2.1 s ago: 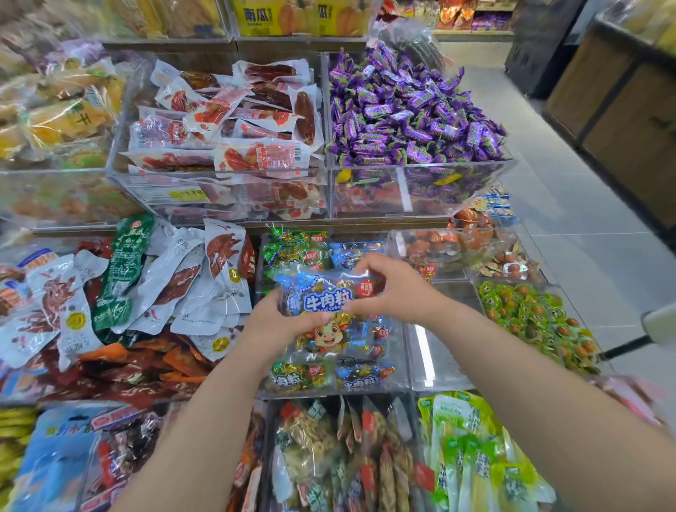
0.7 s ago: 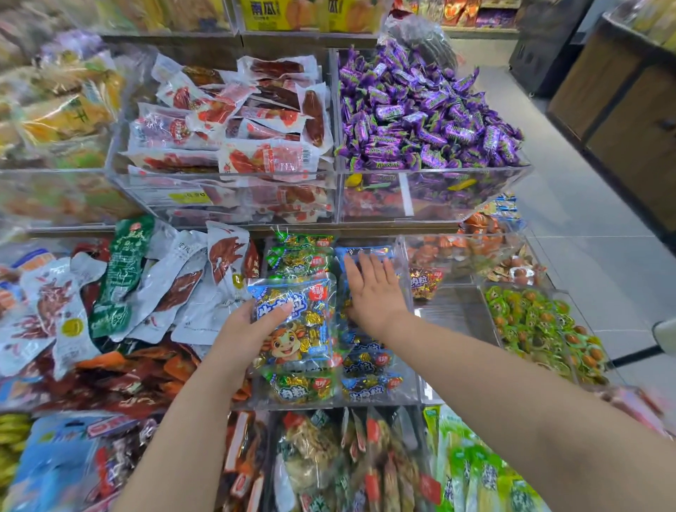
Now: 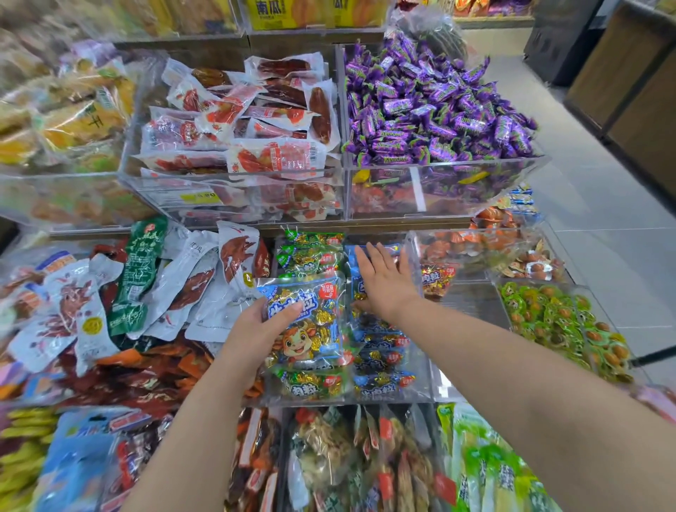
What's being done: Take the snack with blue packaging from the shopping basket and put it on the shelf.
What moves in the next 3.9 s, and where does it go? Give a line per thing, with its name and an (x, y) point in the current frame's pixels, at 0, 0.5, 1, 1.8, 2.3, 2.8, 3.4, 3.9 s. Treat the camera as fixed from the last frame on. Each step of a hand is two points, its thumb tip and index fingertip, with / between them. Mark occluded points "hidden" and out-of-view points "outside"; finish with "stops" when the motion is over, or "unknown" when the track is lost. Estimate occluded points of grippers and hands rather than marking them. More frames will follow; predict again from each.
blue beef snack packet: (304, 321) (327, 310) (380, 301) (373, 302) (369, 292) stops
left hand: (301, 298)/(266, 285) (316, 291)/(288, 276) (355, 327)/(337, 293) (342, 375)/(332, 312) (343, 377)/(334, 316) (341, 378)/(334, 314) (352, 364)/(339, 343) outside
right hand: (350, 300)/(360, 243) (371, 250)/(373, 228) (383, 314)/(384, 280) (382, 298)/(371, 267) (375, 301)/(358, 252) (353, 317)/(359, 257) (396, 327)/(403, 280) outside

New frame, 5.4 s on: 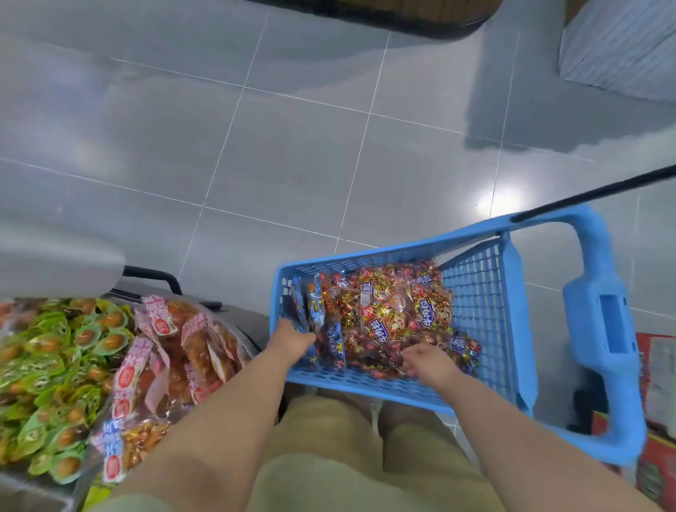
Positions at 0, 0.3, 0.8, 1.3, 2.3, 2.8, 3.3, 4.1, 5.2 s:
blue beef snack packet: (299, 306) (297, 308) (331, 341) (356, 328) (390, 331) (392, 334) hidden hidden hidden
blue beef snack packet: (316, 303) (316, 303) hidden hidden (312, 295) (378, 312) (390, 322) (405, 331) outside
blue beef snack packet: (335, 342) (335, 342) (335, 342) (335, 342) (335, 342) (335, 342) (328, 332) (318, 317) outside
left hand: (313, 338)/(285, 330) (313, 342)/(290, 331) (306, 360)/(312, 325) (333, 295)/(352, 325) (316, 304)/(313, 301) (355, 312)/(364, 290) (374, 299)/(346, 265) (332, 339)/(317, 326) outside
right hand: (407, 353)/(402, 365) (394, 348)/(389, 353) (346, 331)/(355, 342) (368, 336)/(356, 319) (391, 314)/(411, 319) (400, 299)/(394, 304) (391, 307)/(396, 301) (406, 321)/(426, 311) outside

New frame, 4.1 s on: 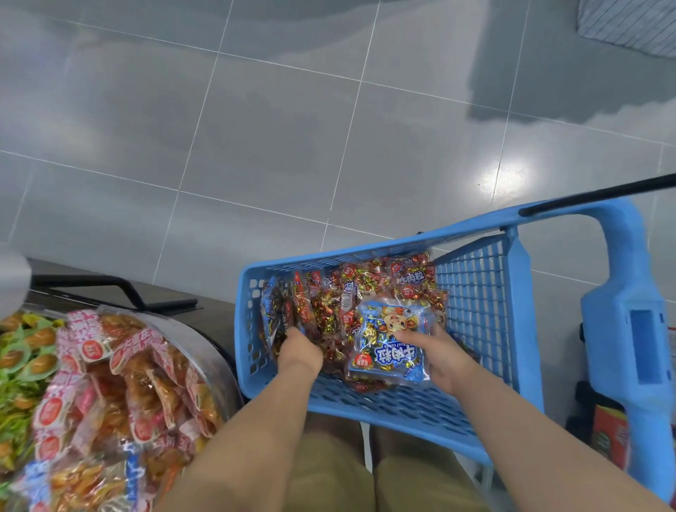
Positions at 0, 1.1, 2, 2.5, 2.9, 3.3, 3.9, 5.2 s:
blue beef snack packet: (391, 340) outside outside outside outside outside outside outside
blue beef snack packet: (293, 322) outside hidden hidden hidden hidden hidden hidden
left hand: (308, 348)/(293, 332) outside outside outside outside unknown
right hand: (391, 332)/(417, 314) outside outside outside outside outside outside outside

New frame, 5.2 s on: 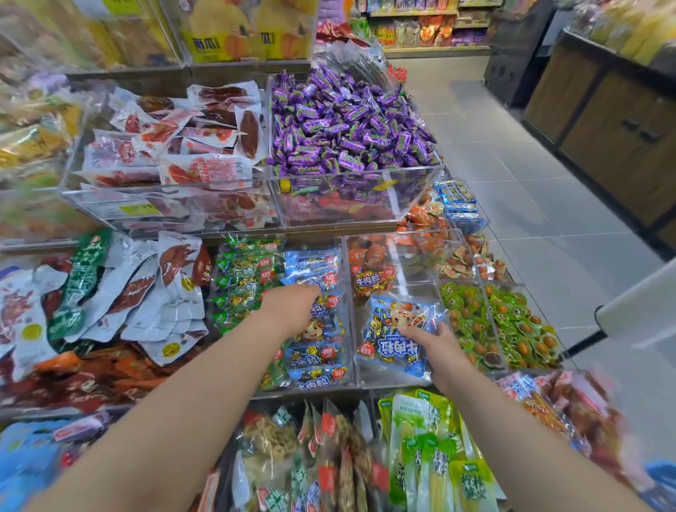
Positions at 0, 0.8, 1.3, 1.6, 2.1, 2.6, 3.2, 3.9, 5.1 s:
blue beef snack packet: hidden hidden hidden hidden (384, 345) (393, 338) (385, 334) (313, 339) (312, 355)
blue beef snack packet: (399, 336) (399, 331) (397, 316) (377, 314) (339, 333) (310, 316) (320, 325) (304, 308) (304, 308)
blue beef snack packet: (317, 311) (301, 295) stops
left hand: (302, 306)/(310, 295) (324, 336)/(316, 259) (342, 273)/(331, 270) (355, 326)/(335, 319) (335, 297)/(324, 299) (286, 319)/(301, 282) (324, 331)/(307, 310) (287, 303)/(298, 308) (281, 362)/(272, 317)
right hand: (396, 328)/(417, 318) (397, 325)/(413, 318) (401, 314)/(404, 298) (379, 308)/(387, 300) (370, 337)/(373, 327) (392, 325)/(396, 321) (379, 321)/(386, 318) (329, 355)/(326, 327) (310, 345)/(294, 323)

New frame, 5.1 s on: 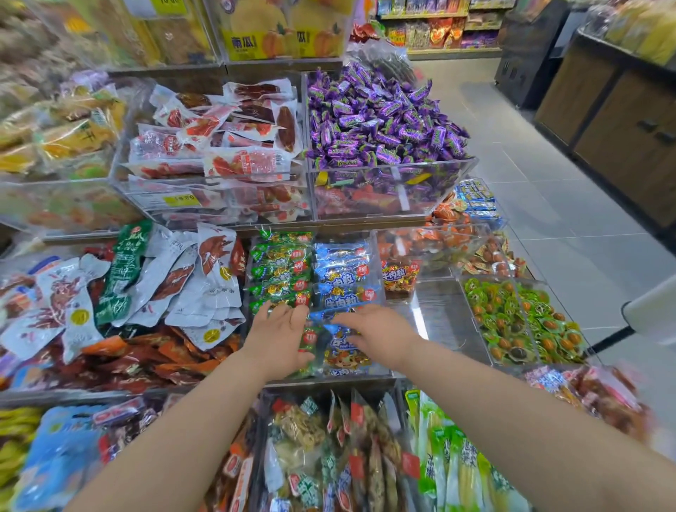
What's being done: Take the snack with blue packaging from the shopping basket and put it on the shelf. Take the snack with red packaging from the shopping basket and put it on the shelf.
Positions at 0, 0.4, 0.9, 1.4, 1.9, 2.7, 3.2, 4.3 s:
left hand: (316, 350)/(305, 307) (315, 343)/(290, 318) (346, 343)/(339, 298) (344, 332)/(321, 305) (350, 335)/(341, 290) outside outside outside
right hand: (346, 333)/(328, 312) (337, 338)/(323, 309) (344, 345)/(335, 306) (357, 337)/(351, 290) (368, 334)/(362, 296) outside outside outside

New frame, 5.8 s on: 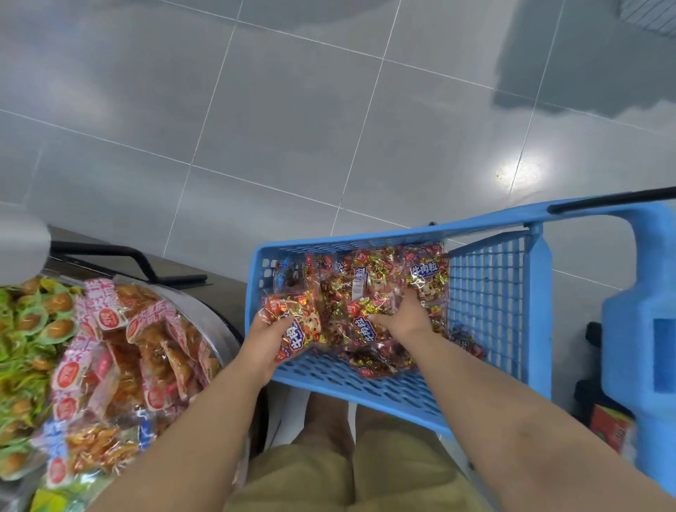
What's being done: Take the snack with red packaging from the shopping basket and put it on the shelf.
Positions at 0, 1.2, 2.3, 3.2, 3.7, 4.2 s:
red beef snack packet: (293, 323) (290, 331) outside outside outside outside
red beef snack packet: (372, 281) (369, 285) (208, 436) outside outside outside
left hand: (292, 315)/(288, 306) (292, 323)/(280, 317) outside outside outside outside
right hand: (369, 314)/(402, 290) (343, 301)/(360, 298) (202, 464)/(185, 453) outside outside outside

